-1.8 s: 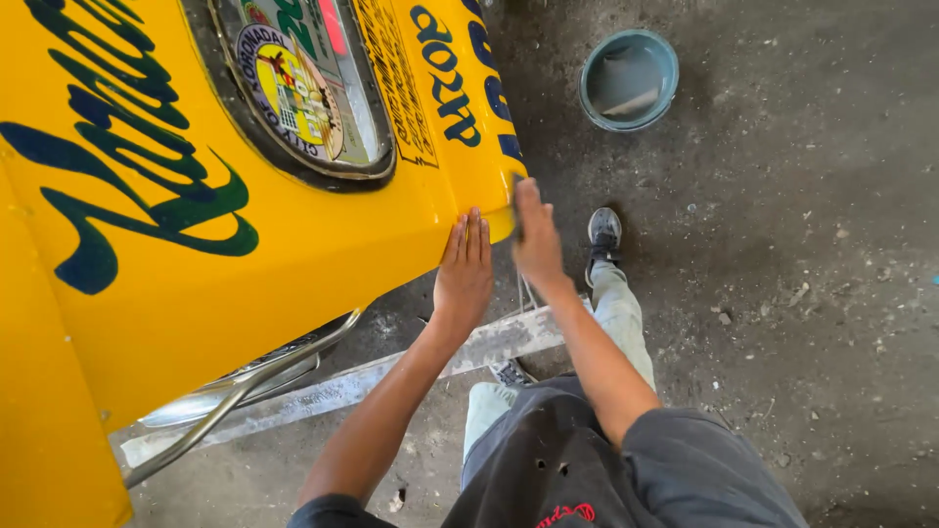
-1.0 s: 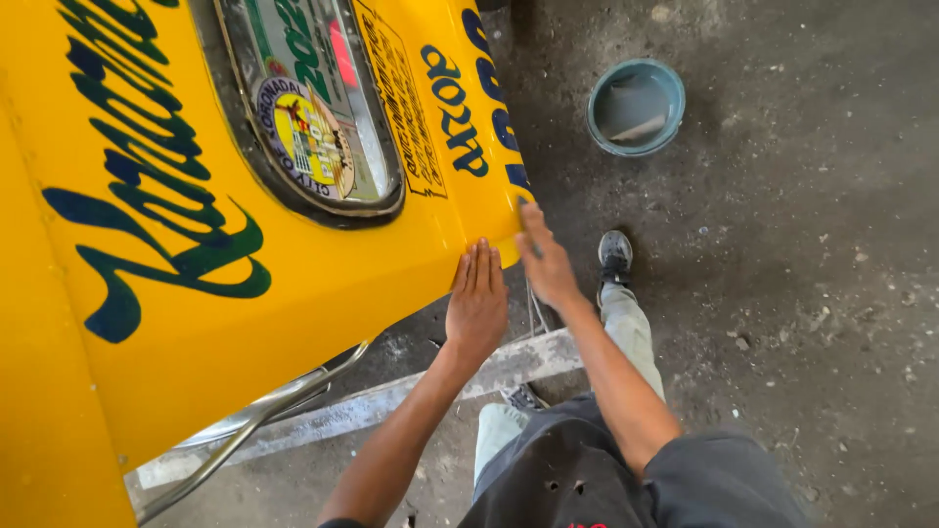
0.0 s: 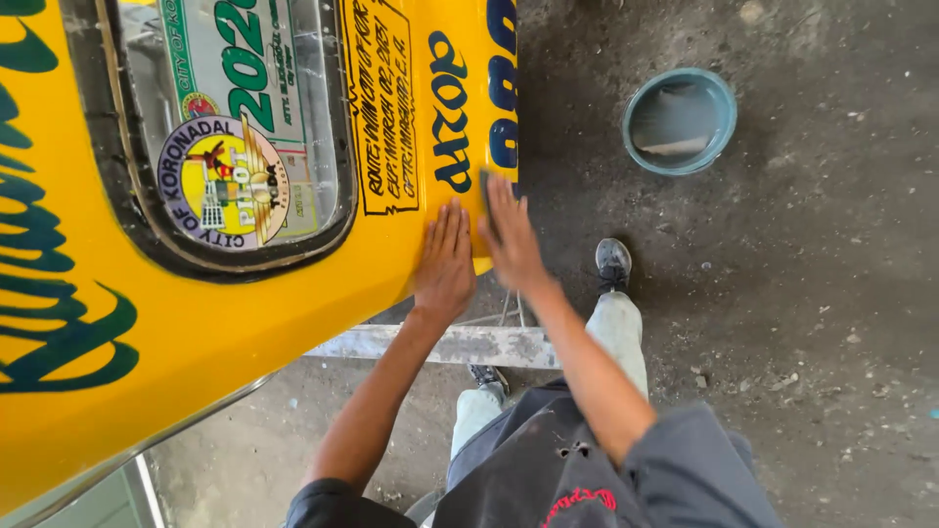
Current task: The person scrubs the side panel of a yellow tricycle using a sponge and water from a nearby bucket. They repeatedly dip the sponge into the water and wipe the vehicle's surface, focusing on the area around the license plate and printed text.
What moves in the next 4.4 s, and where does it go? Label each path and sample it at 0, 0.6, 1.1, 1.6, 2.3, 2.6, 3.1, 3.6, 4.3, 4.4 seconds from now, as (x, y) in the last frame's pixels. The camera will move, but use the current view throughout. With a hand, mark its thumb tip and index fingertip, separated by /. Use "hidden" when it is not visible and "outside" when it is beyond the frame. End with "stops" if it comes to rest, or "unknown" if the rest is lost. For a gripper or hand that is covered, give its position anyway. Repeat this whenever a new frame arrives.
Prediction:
gray-blue sanding sponge pad: (489, 205) (494, 220) (487, 155) (448, 59) (441, 50) (451, 48) (426, 2) outside outside outside
left hand: (470, 250)/(464, 209) (475, 120)/(461, 82) (465, 119)/(452, 82) (486, 108)/(438, 67) (477, 116)/(428, 74) (476, 111)/(427, 72) stops
right hand: (482, 226)/(495, 184) (490, 224)/(499, 182) (484, 168)/(489, 117) (452, 71)/(454, 8) (440, 84)/(425, 32) (434, 72)/(421, 12) (423, 42)/outside (424, 25)/outside (427, 11)/outside (438, 65)/(448, 4)

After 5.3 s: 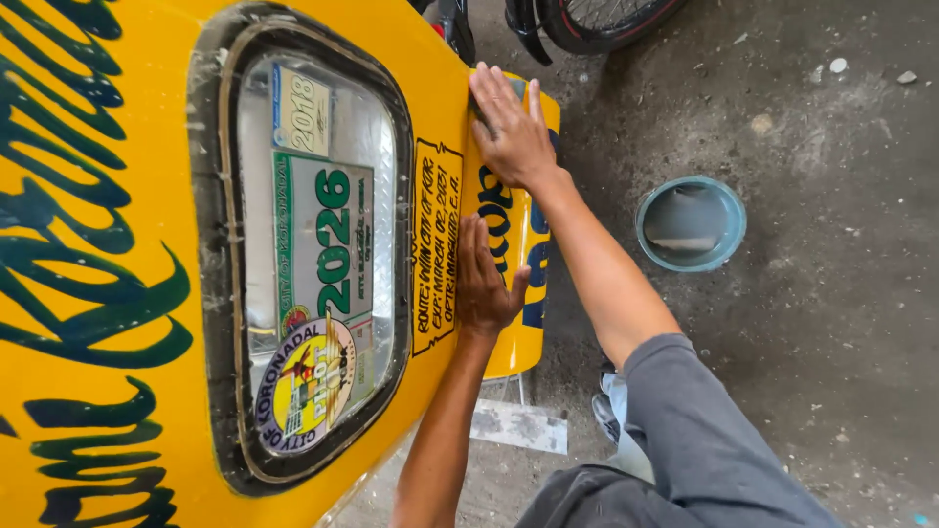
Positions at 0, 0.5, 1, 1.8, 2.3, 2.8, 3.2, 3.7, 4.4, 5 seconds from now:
gray-blue sanding sponge pad: (502, 100) (509, 156) (515, 206) (543, 132) (546, 150) (538, 177) (529, 310) (541, 326) (521, 165) (517, 154)
left hand: (528, 261)/(480, 219) (528, 260)/(478, 215) (529, 261)/(481, 218) (510, 216)/(504, 179) (516, 178)/(508, 140) (514, 175)/(507, 140) (517, 177)/(509, 144) (516, 178)/(510, 143) (522, 187)/(498, 145) (525, 193)/(497, 148)
right hand: (476, 144)/(473, 95) (486, 189)/(504, 140) (499, 200)/(524, 155) (525, 151)/(549, 109) (534, 157)/(553, 123) (523, 187)/(544, 145) (527, 303)/(544, 262) (532, 308)/(546, 267) (506, 192)/(518, 148) (504, 190)/(515, 145)

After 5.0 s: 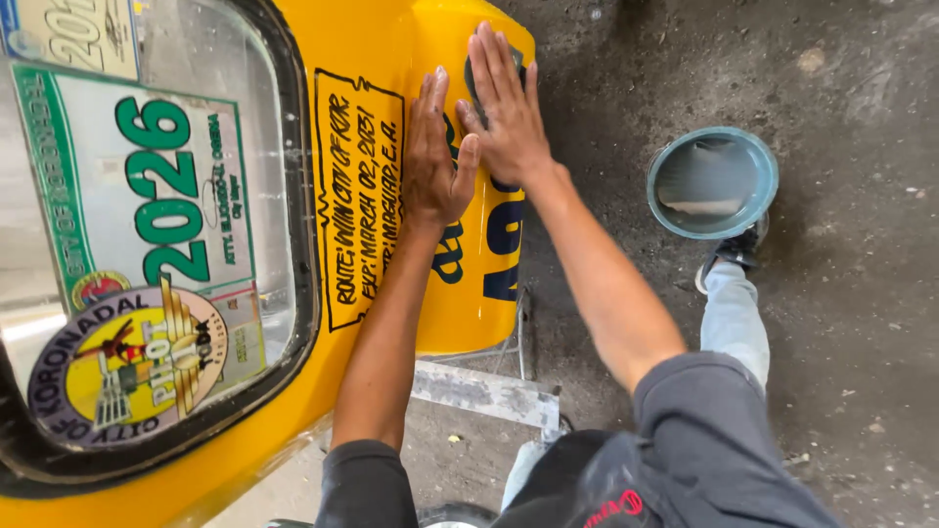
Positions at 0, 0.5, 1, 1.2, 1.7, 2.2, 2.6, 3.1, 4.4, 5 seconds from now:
gray-blue sanding sponge pad: (478, 88) (475, 97) (470, 109) (437, 311) (433, 334) (500, 263) (525, 98) (536, 81) (521, 242) (490, 293)
left hand: (476, 134)/(439, 74) (472, 365)/(440, 323) (461, 416)/(443, 390) (458, 418)/(443, 395) (433, 407)/(418, 376) (475, 183)/(466, 135) (492, 157)/(478, 109) (493, 156)/(475, 104) (495, 155)/(471, 94) (473, 138)/(467, 92)
right hand: (466, 135)/(474, 76) (456, 126)/(470, 67) (453, 140)/(472, 82) (434, 299)/(434, 251) (435, 315)/(426, 273) (485, 254)/(508, 199) (509, 126)/(528, 77) (522, 98)/(532, 53) (520, 208)/(530, 168) (479, 289)/(497, 231)

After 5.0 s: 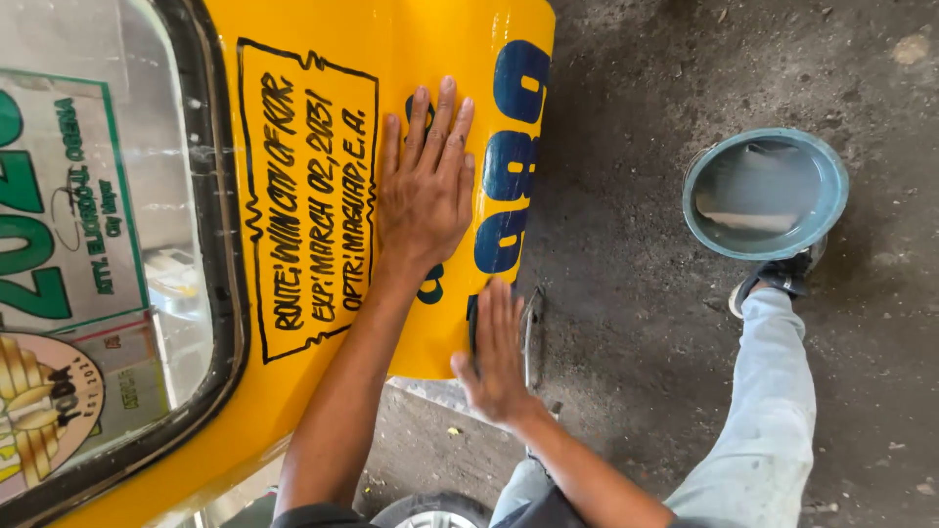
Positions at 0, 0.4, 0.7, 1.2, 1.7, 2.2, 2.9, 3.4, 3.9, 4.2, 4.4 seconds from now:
gray-blue sanding sponge pad: (477, 337) (485, 205) (485, 171) (518, 176) (665, 181) (756, 184) (553, 149) (569, 71) hidden hidden hidden
left hand: (467, 161)/(462, 105) (460, 160)/(450, 101) (462, 163)/(453, 104) (496, 186)/(456, 111) (513, 198)/(468, 118) (514, 194)/(473, 120) (514, 182)/(479, 111) (514, 172)/(476, 101) (516, 176)/(479, 102) (513, 176)/(474, 104) (505, 170)/(478, 107)
right hand: (464, 333)/(492, 265) (465, 221)/(493, 155) (464, 194)/(488, 128) (507, 208)/(534, 143) (541, 218)/(549, 167) (777, 185)/(765, 159) (554, 181)/(562, 133) (560, 102)/(554, 72) (570, 86)/(535, 81) (533, 287)/(517, 262) (568, 90)/(557, 63)

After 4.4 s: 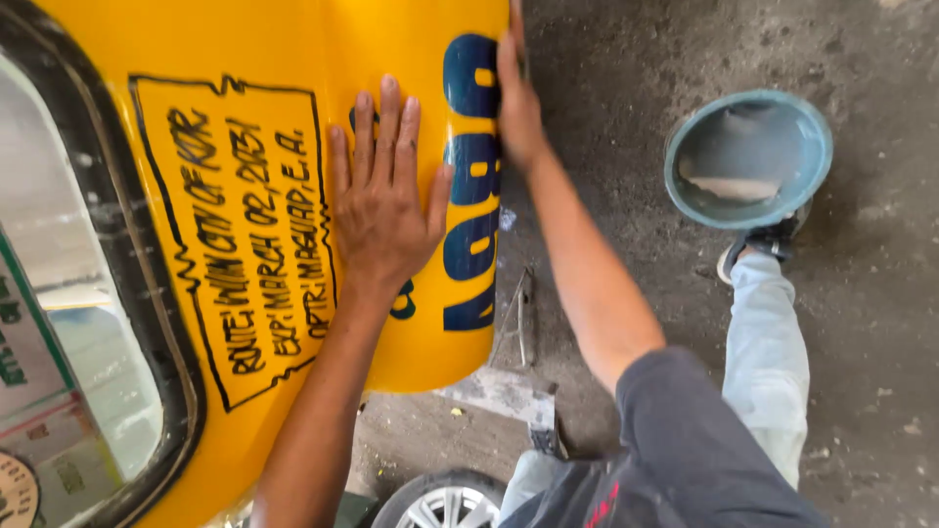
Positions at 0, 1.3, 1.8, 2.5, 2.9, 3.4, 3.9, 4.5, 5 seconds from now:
gray-blue sanding sponge pad: hidden (580, 246) (540, 337) (560, 375) (610, 382) (589, 423) (561, 365) (406, 370) (448, 346)
left hand: (445, 167)/(407, 100) (484, 367)/(472, 327) (443, 407)/(453, 376) (482, 383)/(487, 352) (417, 400)/(443, 385) (407, 413)/(407, 385) (399, 403)/(411, 370) (437, 292)/(421, 240) (444, 300)/(425, 247)
right hand: (511, 69)/(501, 36) (600, 235)/(584, 194) (524, 344)/(538, 294) (548, 392)/(553, 349) (604, 396)/(607, 359) (575, 430)/(589, 390) (554, 377)/(559, 349) (400, 378)/(423, 376) (429, 343)/(467, 344)

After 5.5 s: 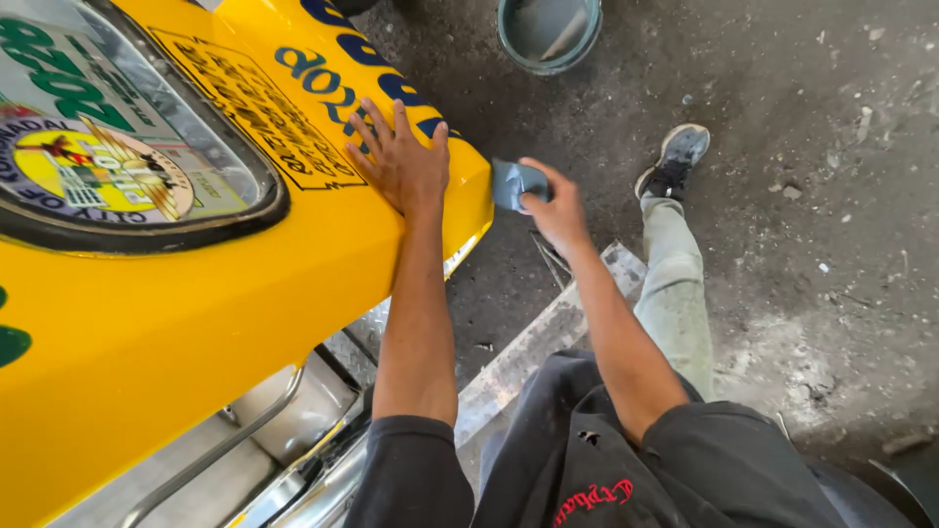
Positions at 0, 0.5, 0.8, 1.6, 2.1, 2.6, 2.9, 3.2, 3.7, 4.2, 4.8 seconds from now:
gray-blue sanding sponge pad: (516, 186) (493, 187) (485, 181) (476, 124) (494, 142) (487, 147) (489, 145) (489, 149) (458, 204) (484, 198) (477, 201)
left hand: (443, 129)/(396, 102) (442, 125)/(393, 100) (444, 124)/(396, 99) (458, 123)/(448, 115) (459, 124)/(451, 113) (457, 135)/(450, 124) (455, 150)/(453, 129) (461, 140)/(450, 121) (432, 104)/(418, 96) (428, 106)/(414, 101) (421, 104)/(411, 99)
right hand: (524, 195)/(522, 159) (504, 207)/(505, 174) (483, 204)/(499, 164) (487, 136)/(471, 112) (487, 134)/(482, 124) (490, 153)/(477, 113) (478, 135)/(475, 130) (480, 142)/(475, 121) (468, 228)/(468, 189) (483, 206)/(487, 176) (477, 201)/(479, 169)

